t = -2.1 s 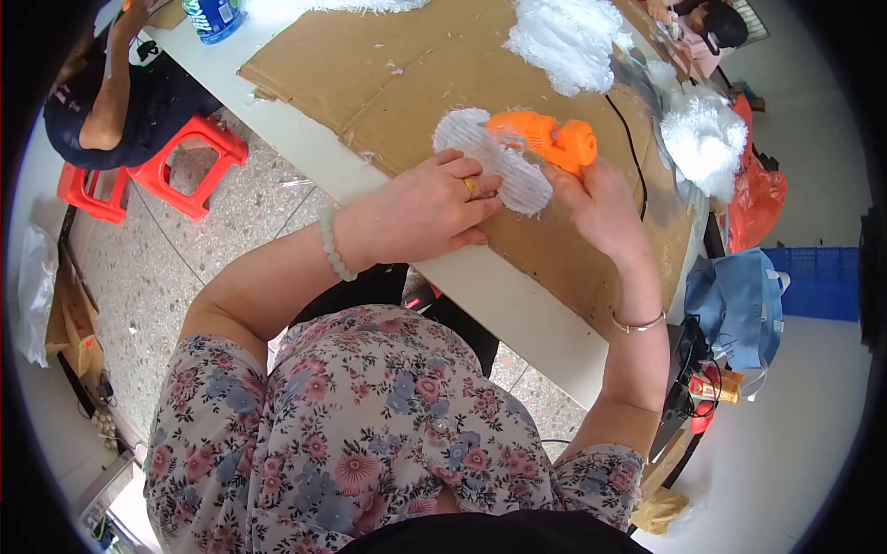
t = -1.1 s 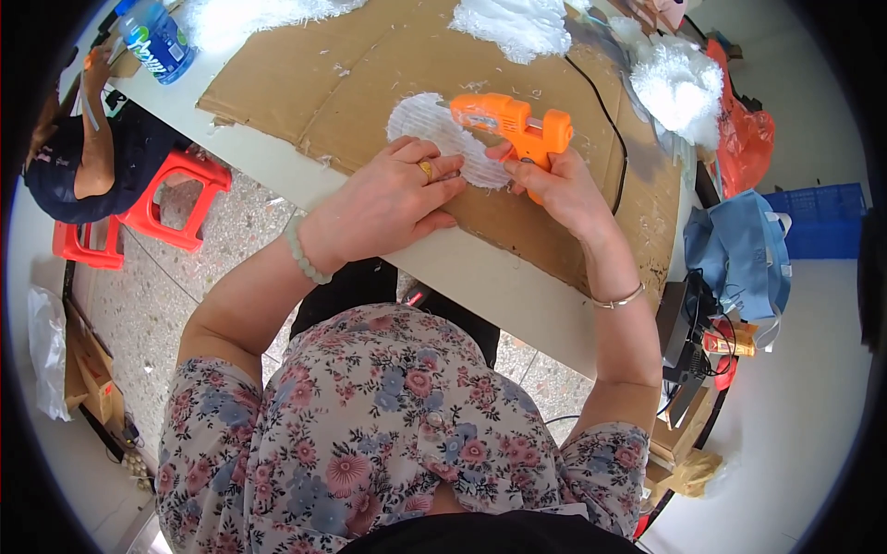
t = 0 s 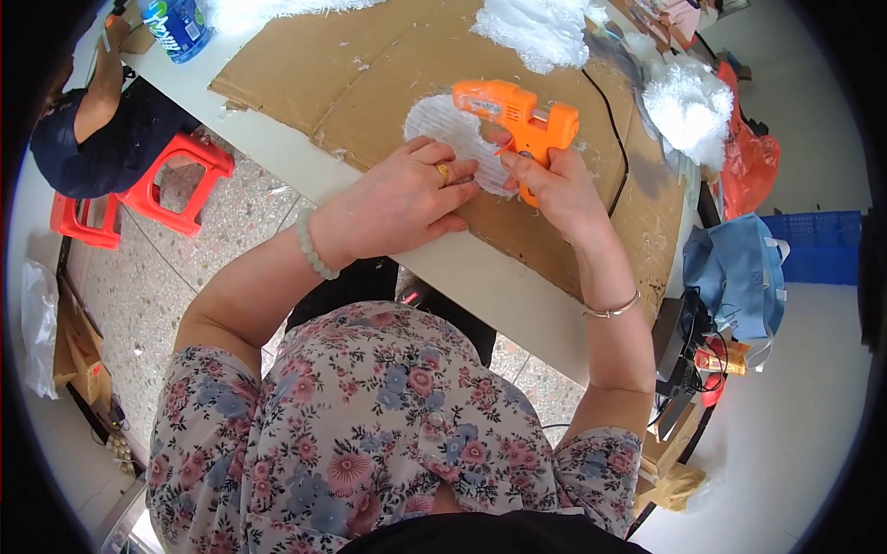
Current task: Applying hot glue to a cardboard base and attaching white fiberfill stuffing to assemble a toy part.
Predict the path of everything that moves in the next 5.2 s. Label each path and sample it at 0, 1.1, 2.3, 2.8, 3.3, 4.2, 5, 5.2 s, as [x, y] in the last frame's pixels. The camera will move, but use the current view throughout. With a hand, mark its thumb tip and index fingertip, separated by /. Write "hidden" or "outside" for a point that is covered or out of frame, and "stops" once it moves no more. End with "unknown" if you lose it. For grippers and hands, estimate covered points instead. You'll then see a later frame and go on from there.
orange hot glue gun: [523, 119] [505, 85] [519, 99] [523, 117] [519, 115] [525, 112] [513, 124] [537, 107]
right hand: [503, 156]/[495, 139] [485, 121]/[481, 116] [512, 135]/[501, 127] [517, 153]/[521, 154] [515, 149]/[527, 159] [520, 147]/[532, 152] [515, 160]/[528, 171] [528, 144]/[531, 149]

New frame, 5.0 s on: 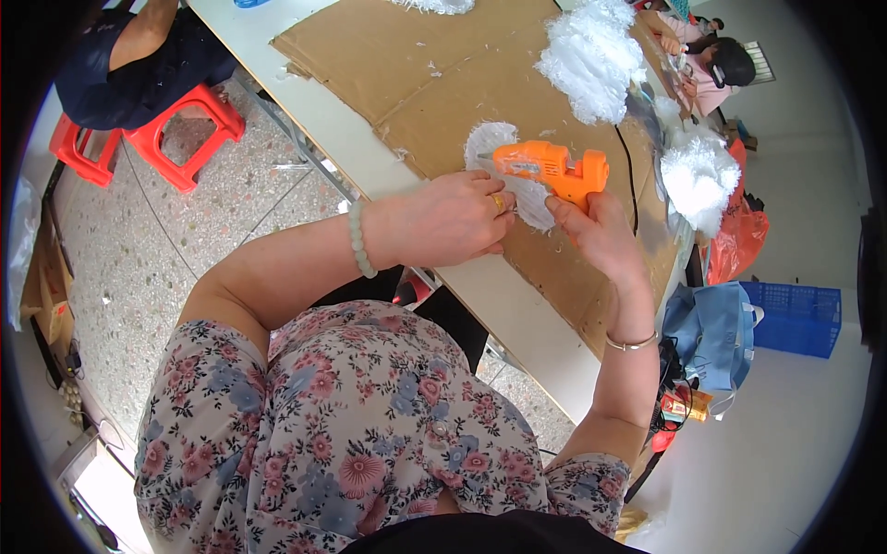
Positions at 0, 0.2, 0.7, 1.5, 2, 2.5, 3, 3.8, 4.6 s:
orange hot glue gun: [557, 166] [583, 157] [559, 102] [531, 83] [537, 85] [527, 76] [546, 80] [541, 106] [515, 96]
right hand: [552, 199]/[559, 211] [569, 189]/[567, 192] [541, 124]/[534, 120] [520, 102]/[517, 96] [529, 101]/[523, 102] [514, 94]/[505, 95] [535, 97]/[524, 88] [535, 132]/[527, 113] [509, 126]/[506, 105]

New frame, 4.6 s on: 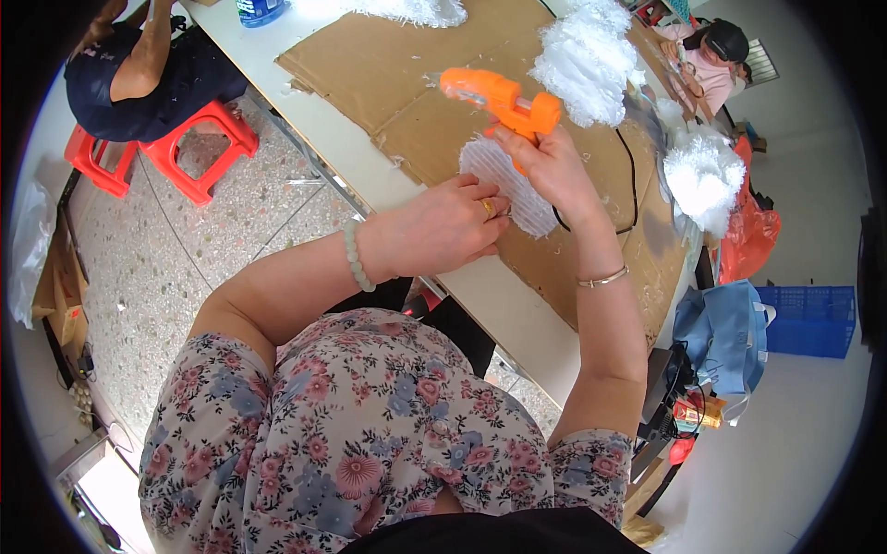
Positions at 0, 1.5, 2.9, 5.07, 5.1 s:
orange hot glue gun: [504, 102] [623, 246] [540, 189] [530, 172] [529, 173]
left hand: [488, 247]/[493, 223] [479, 241]/[494, 220] [461, 143]/[456, 142] [447, 138]/[451, 121] [445, 141]/[449, 121]
right hand: [500, 132]/[497, 112] [608, 276]/[607, 248] [538, 218]/[550, 216] [526, 200]/[539, 204] [526, 200]/[539, 205]

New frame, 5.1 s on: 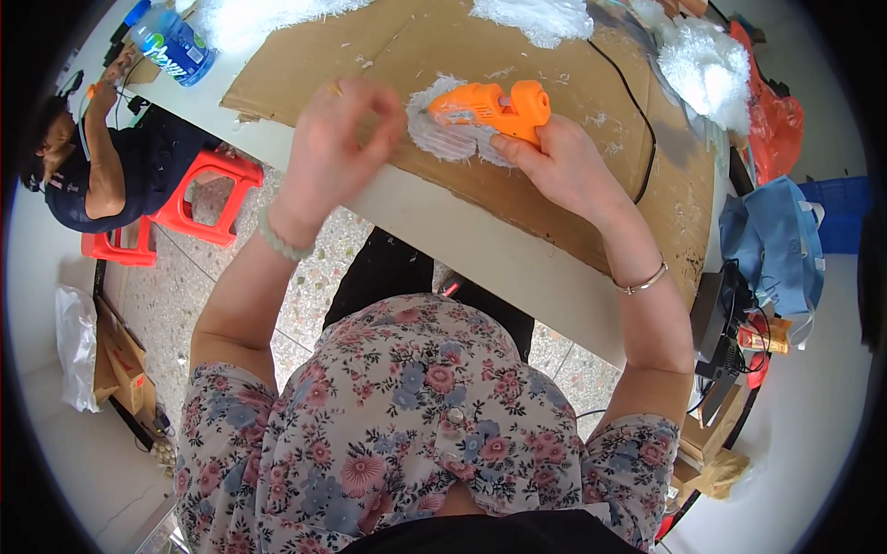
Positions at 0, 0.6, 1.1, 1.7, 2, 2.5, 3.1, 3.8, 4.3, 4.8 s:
orange hot glue gun: [496, 111] [555, 99] [550, 134] [542, 133] [527, 130] [512, 123] [510, 111] [509, 102] [573, 87] [545, 90]
left hand: [388, 111]/[384, 90] [441, 199]/[443, 166] [440, 200]/[441, 171] [433, 202]/[436, 173] [432, 201]/[432, 174] [436, 202]/[433, 178] [435, 202]/[434, 179] [431, 202]/[429, 181] [419, 171]/[432, 153] [415, 126]/[413, 123]
right hand: [500, 141]/[522, 142] [555, 129]/[557, 142] [558, 166]/[572, 163] [550, 166]/[572, 167] [538, 163]/[561, 163] [520, 156]/[544, 154] [517, 143]/[531, 133] [514, 135]/[514, 121] [556, 109]/[539, 109] [530, 109]/[510, 100]

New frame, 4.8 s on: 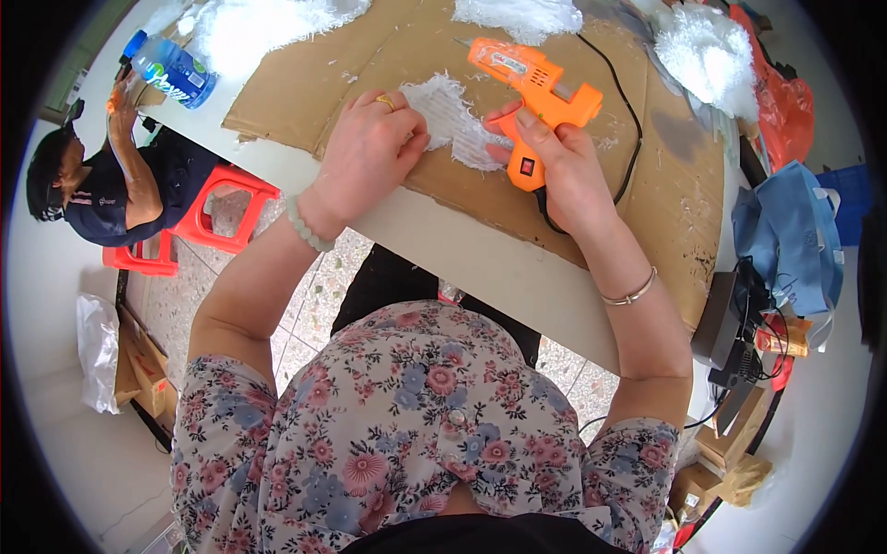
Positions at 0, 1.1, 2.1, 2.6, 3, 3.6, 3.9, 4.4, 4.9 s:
orange hot glue gun: [536, 90] [514, 92] [508, 94] [509, 91] [518, 89] [518, 90] [520, 89] [627, 117] [608, 181]
white furry fabric piece: [455, 122] [437, 118] [441, 114] [442, 112] [442, 112] [445, 112] [450, 114] [461, 119] [467, 124]
left hand: [415, 135]/[413, 133] [387, 134]/[383, 131] [388, 105]/[393, 98] [382, 78]/[380, 76] [386, 87]/[393, 81] [419, 110]/[415, 101] [425, 135]/[424, 132] [422, 135]/[434, 127] [426, 134]/[440, 126]
right hand: [521, 110]/[503, 103] [500, 116]/[485, 115] [488, 118]/[474, 115] [489, 116]/[476, 114] [500, 113]/[484, 113] [498, 114]/[483, 114] [500, 112]/[485, 113] [614, 157]/[598, 134] [601, 216]/[600, 199]

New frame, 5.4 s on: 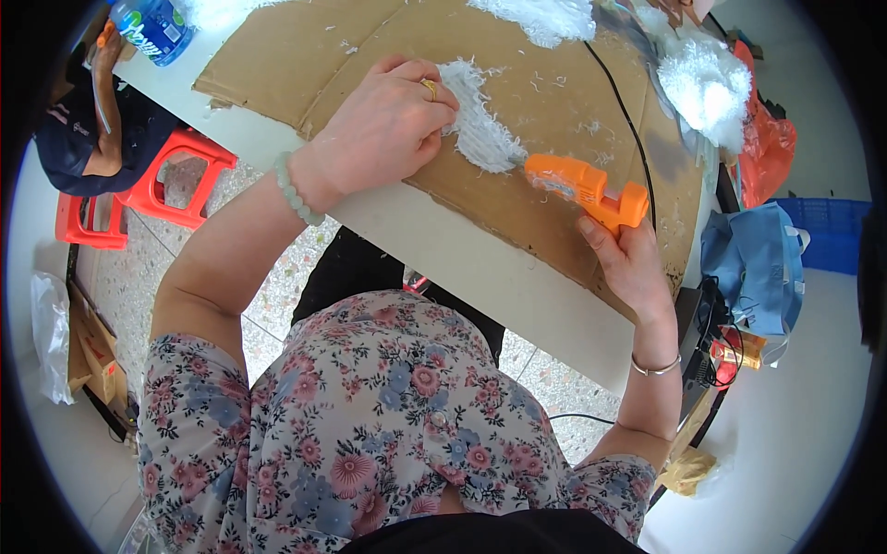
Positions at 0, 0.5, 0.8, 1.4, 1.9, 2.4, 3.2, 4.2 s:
orange hot glue gun: [592, 193] [582, 189] [570, 179] [567, 153] [627, 134] [616, 136] [603, 133] [599, 131]
white furry fabric piece: [474, 118] [478, 119] [479, 118] [478, 119] [480, 118] [479, 117] [465, 107] [465, 99]
left hand: [431, 123]/[441, 122] [432, 125]/[441, 124] [434, 126]/[444, 125] [434, 124]/[449, 121] [439, 137]/[452, 118] [437, 141]/[448, 137] [436, 88]/[433, 83] [446, 110]/[454, 99]
right hand: [587, 223]/[591, 202] [578, 221]/[585, 203] [566, 210]/[575, 194] [564, 188]/[571, 172] [617, 148]/[594, 150] [606, 145]/[583, 144] [590, 142]/[569, 141] [585, 138]/[564, 138]

